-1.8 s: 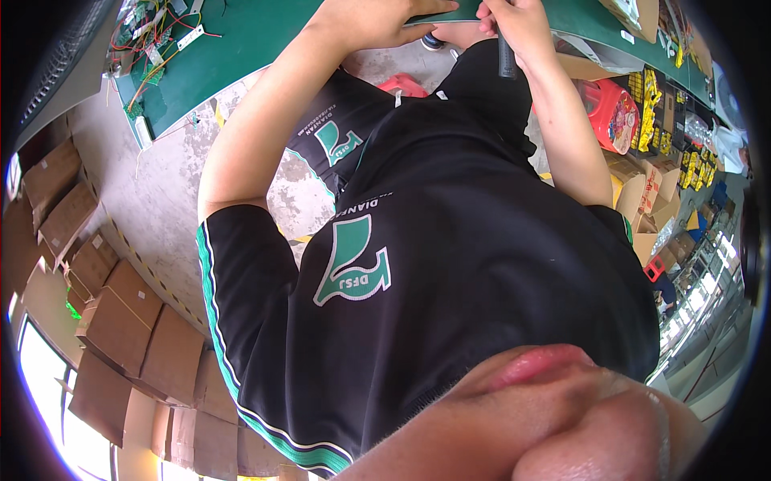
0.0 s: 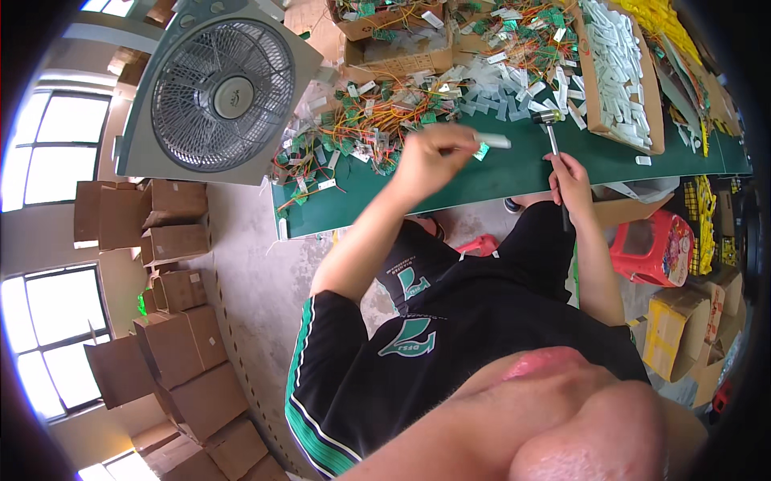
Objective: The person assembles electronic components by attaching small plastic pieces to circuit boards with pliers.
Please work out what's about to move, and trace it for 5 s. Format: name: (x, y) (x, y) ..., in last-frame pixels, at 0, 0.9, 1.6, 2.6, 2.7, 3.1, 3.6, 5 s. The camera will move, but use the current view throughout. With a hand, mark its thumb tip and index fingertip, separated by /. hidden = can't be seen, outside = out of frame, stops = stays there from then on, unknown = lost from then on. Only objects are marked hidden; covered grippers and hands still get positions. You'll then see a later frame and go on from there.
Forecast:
small hammer with black grip: (557, 161) (567, 165) (566, 175) (534, 189) (533, 193) (531, 209) (541, 209) (535, 236)
circuit board with red and yellow wires: hidden hidden (455, 150) (452, 154) (460, 165) (460, 180) (478, 188) (491, 200)
left hand: (468, 147)/(473, 140) (514, 92)/(516, 84) (503, 166)/(503, 155) (420, 148)/(438, 141) (430, 163)/(447, 156) (426, 170)/(447, 174) (444, 188)/(451, 179) (485, 202)/(485, 200)
right hand: (553, 158)/(544, 160) (567, 168)/(557, 163) (568, 165)/(557, 156) (535, 184)/(519, 176) (534, 181)/(520, 186) (519, 195)/(513, 194) (527, 191)/(527, 195) (512, 191)/(516, 199)

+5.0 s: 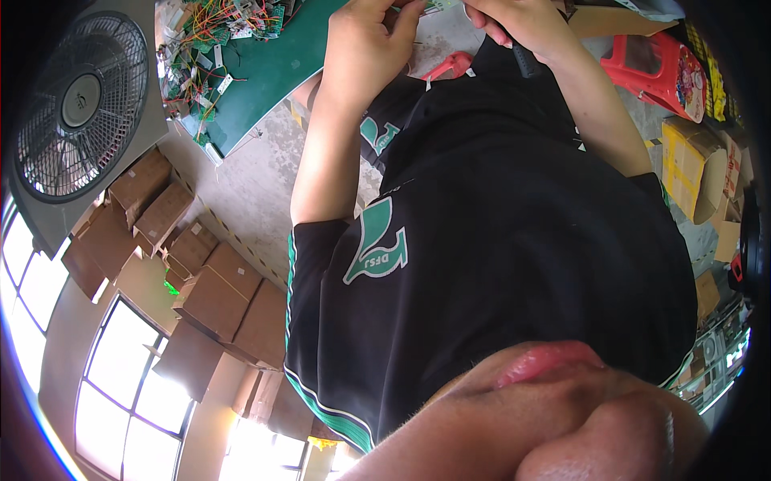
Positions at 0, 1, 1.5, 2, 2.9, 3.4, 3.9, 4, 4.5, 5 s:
small hammer with black grip: (516, 42) (535, 21) (522, 16) (528, 14) stops
left hand: (421, 10)/(422, 8) outside outside outside (424, 8)/outside (427, 10)/outside outside outside outside outside

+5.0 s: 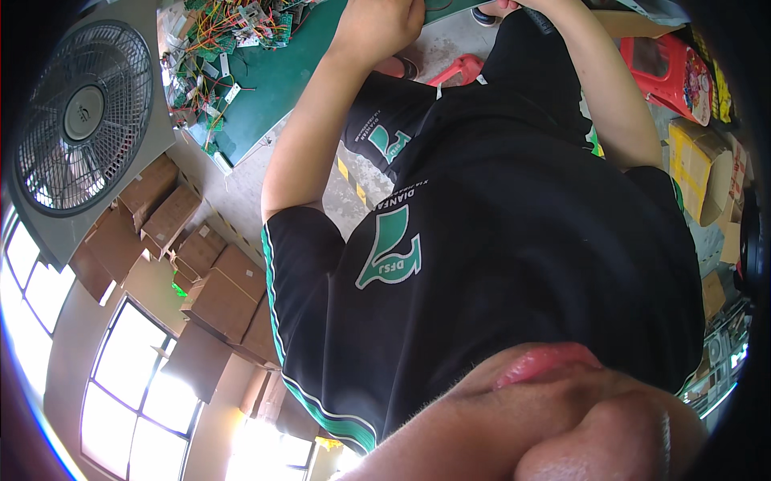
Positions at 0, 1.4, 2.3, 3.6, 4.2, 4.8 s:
small hammer with black grip: (540, 22) (543, 21) (544, 21) outside outside outside
left hand: outside (436, 17)/outside (445, 21)/outside (452, 10)/outside stops

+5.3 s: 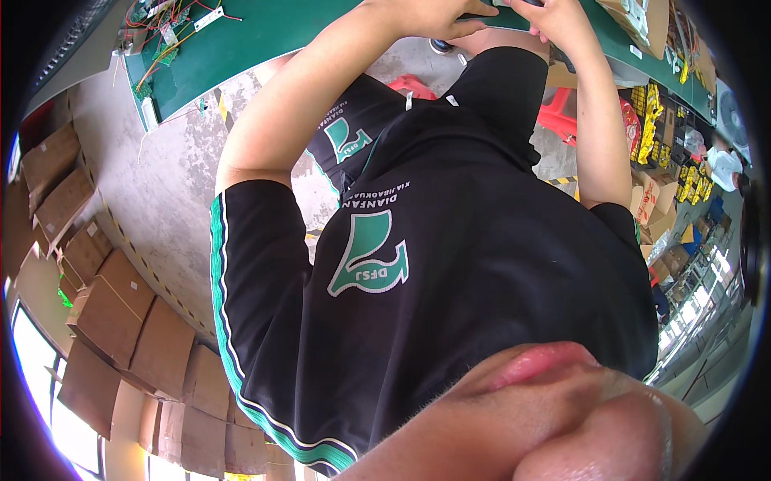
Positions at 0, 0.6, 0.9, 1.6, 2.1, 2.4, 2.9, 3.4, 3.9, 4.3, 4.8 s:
small hammer with black grip: (537, 14) (540, 16) (548, 17) (541, 39) (557, 44) (575, 38) outside outside outside outside outside
white plastic casing: (501, 2) hidden hidden (510, 7) (500, 8) (494, 9) (486, 11) hidden hidden hidden hidden
left hand: (480, 27)/(493, 10) (479, 24)/(491, 8) (480, 24)/(494, 9) (479, 26)/(493, 9) (476, 25)/(491, 9) (480, 24)/(493, 10) (482, 17)/(477, 4) unknown
right hand: outside/(521, 1) outside outside (532, 53)/(535, 36) (552, 51)/(555, 40) (567, 43)/(566, 29) outside outside outside outside outside

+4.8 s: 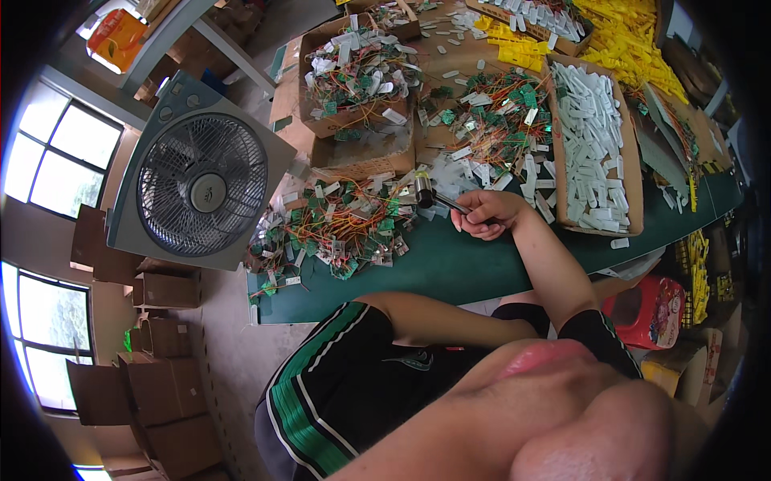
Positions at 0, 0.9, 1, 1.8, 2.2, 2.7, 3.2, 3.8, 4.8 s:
small hammer with black grip: (458, 208) (427, 222) (426, 222) (455, 276) (481, 200) (450, 221) (471, 219) (446, 231) (442, 219)
left hand: (523, 363)/(524, 356) (550, 340)/(559, 327) (549, 339)/(558, 326) (540, 343)/(548, 340) (549, 341)/(555, 340) (536, 338)/(538, 335) (531, 335)/(533, 331) (522, 318)/(532, 309) (522, 332)/(537, 319)
right hand: (474, 222)/(464, 228) (435, 228)/(417, 242) (435, 230)/(418, 243) (477, 284)/(471, 287) (499, 217)/(499, 244) (467, 230)/(461, 250) (472, 227)/(473, 249) (447, 256)/(418, 255) (436, 242)/(421, 235)

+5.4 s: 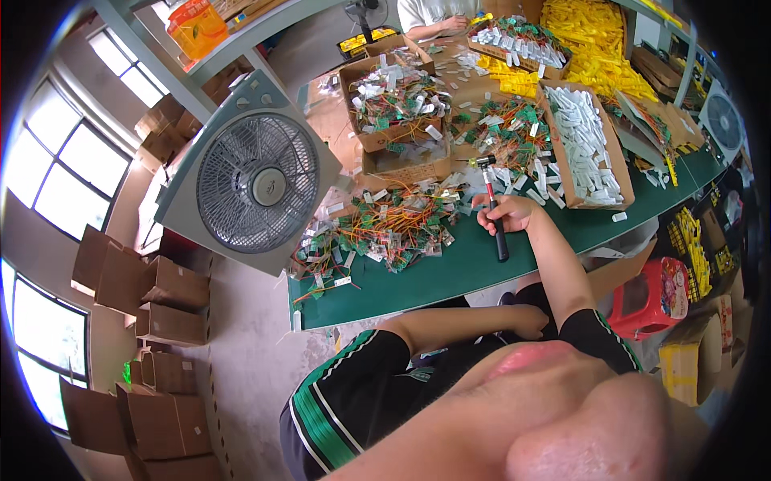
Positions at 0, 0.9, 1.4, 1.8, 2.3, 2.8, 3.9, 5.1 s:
small hammer with black grip: (494, 207) (566, 204) (563, 244) (559, 241) (557, 246) (542, 201) hidden hidden
white plastic casing: hidden hidden hidden (513, 209) (488, 240) stops
left hand: (535, 338)/(540, 328) (513, 195)/(507, 188) (526, 196)/(523, 185) (519, 214)/(512, 203) (489, 241)/(485, 232) (476, 244)/(474, 237) (473, 247)/(474, 243) (477, 248)/(477, 245)
right hand: (492, 217)/(474, 207) (573, 197)/(566, 199) (554, 241)/(550, 248) (551, 238)/(549, 244) (548, 243)/(546, 249) (532, 187)/(527, 200) (502, 173)/(511, 162) (502, 176)/(509, 182)

